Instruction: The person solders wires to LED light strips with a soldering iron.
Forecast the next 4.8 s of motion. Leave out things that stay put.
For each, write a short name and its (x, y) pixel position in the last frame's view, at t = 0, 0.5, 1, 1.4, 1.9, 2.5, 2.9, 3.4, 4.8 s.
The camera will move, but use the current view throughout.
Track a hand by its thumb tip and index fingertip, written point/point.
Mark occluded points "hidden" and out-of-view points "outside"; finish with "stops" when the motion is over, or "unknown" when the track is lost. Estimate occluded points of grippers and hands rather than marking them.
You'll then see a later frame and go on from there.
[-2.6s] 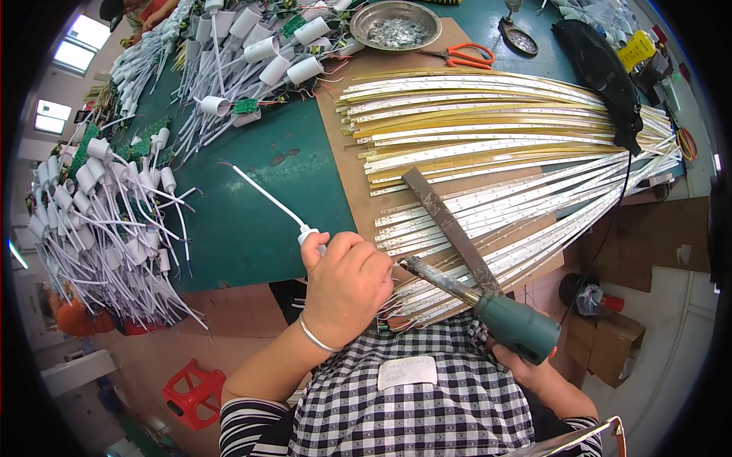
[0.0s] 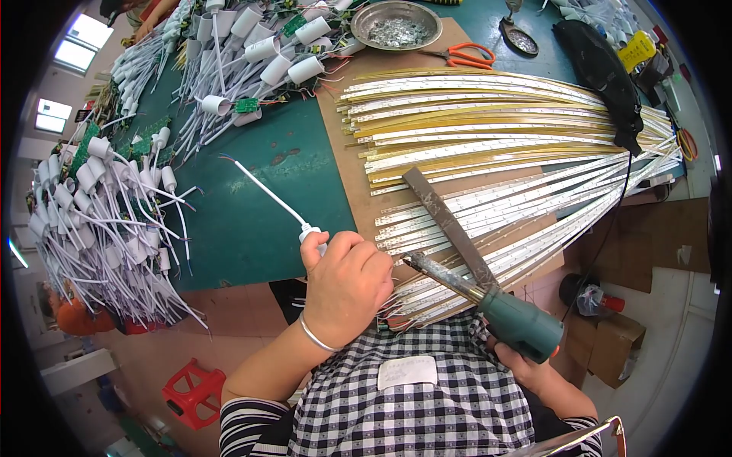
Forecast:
green soldering gun: (510, 318) (526, 314) (525, 312) (527, 312) (527, 311) (526, 311) (512, 317) (514, 320) (505, 321)
right hand: (489, 352)/(488, 328) (502, 346)/(497, 310) (502, 344)/(496, 310) (503, 343)/(498, 309) (504, 343)/(497, 310) (504, 343)/(498, 309) (492, 347)/(493, 326) (496, 350)/(496, 327) (490, 350)/(488, 331)

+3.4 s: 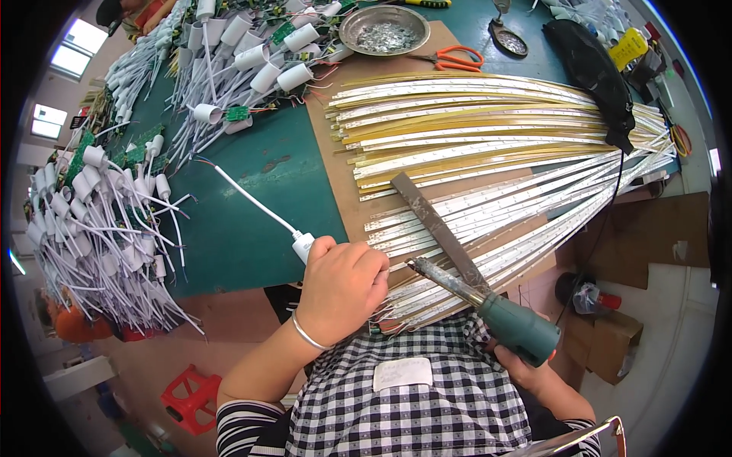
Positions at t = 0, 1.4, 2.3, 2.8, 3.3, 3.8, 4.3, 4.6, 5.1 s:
green soldering gun: (508, 321) (498, 323) (517, 317) (525, 312) (531, 306) (537, 303) (538, 295) (538, 295) (537, 288)
white LED driver with cap and cable: (304, 247) (314, 244) (315, 243) (312, 243) (312, 242) (313, 245) (314, 251) (309, 255) (333, 298)
left hand: (380, 271)/(379, 272) (374, 276)/(379, 275) (375, 274)/(377, 276) (373, 275)/(376, 275) (374, 311)/(369, 288) (365, 302)/(362, 293) (366, 311)/(368, 303) (377, 319)/(367, 302) (348, 306)/(321, 296)
right hand: (490, 351)/(490, 329) (484, 352)/(482, 333) (497, 348)/(491, 314) (503, 349)/(501, 308) (513, 341)/(513, 298) (517, 339)/(520, 295) (519, 331)/(521, 290) stops

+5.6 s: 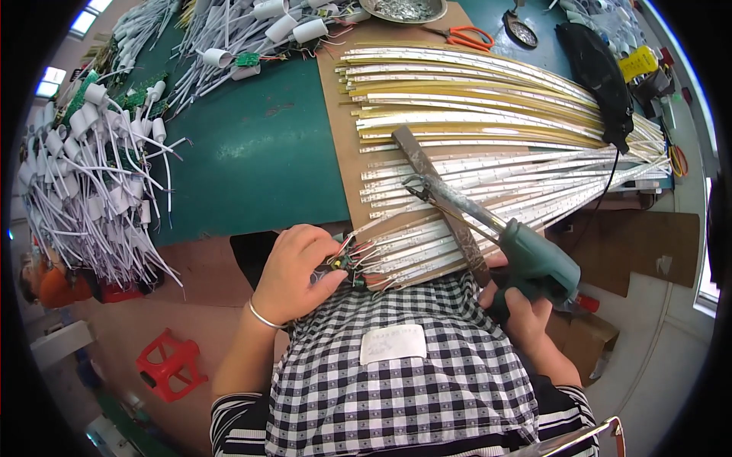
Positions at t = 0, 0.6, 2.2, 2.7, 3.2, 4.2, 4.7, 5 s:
green soldering gun: (526, 251) (549, 236) (559, 215) (555, 217) (583, 223) (591, 234) (592, 220) (586, 220)
bunch of white LED strips: (501, 197) (501, 197) (499, 201) (493, 209) (505, 208) stops
flat rusty metal bar: (446, 203) (446, 203) (440, 181) stops
bundle of white LED drivers with green boards: (257, 27) (257, 27) (257, 27) (257, 27) (257, 27) (287, 5) (286, 14) (286, 15)
left hand: (341, 276)/(335, 245) (350, 287)/(345, 254) (400, 247)/(404, 174) (408, 286)/(406, 208) (284, 13)/outside outside outside outside
right hand: (508, 291)/(504, 252) (532, 268)/(517, 238) (544, 245)/(538, 207) (538, 255)/(535, 216) (564, 254)/(563, 219) (571, 262)/(573, 234) (572, 249)/(575, 221) (569, 248)/(572, 219)

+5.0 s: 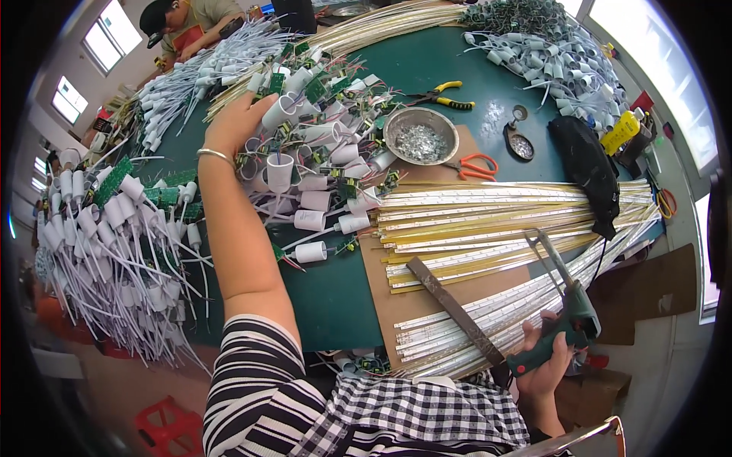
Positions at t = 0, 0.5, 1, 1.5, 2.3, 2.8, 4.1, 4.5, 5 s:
green soldering gun: (575, 308) (575, 301) (569, 314) (556, 319) (552, 319) (528, 342) (504, 380) (500, 374) (491, 379)
bundle of white LED drivers with green boards: (311, 135) (298, 150) stops
white LED driver with cap and cable: hidden (283, 151) (270, 150) (305, 261) (293, 289) (311, 321) (316, 314) stops
left hand: (277, 92)/(261, 95) (228, 94)/(221, 90) (290, 143)/(264, 128) (331, 268)/(338, 249) (343, 314)/(354, 306) (377, 332)/(377, 330) (381, 333)/(391, 327) (386, 326)/(384, 325) (384, 324)/(384, 323)
right hand: (561, 335)/(564, 309) (561, 331)/(560, 302) (553, 343)/(555, 311) (541, 351)/(537, 322) (537, 350)/(532, 320) (515, 373)/(496, 348) (484, 404)/(483, 377) (479, 399)/(477, 377) (471, 403)/(468, 388)

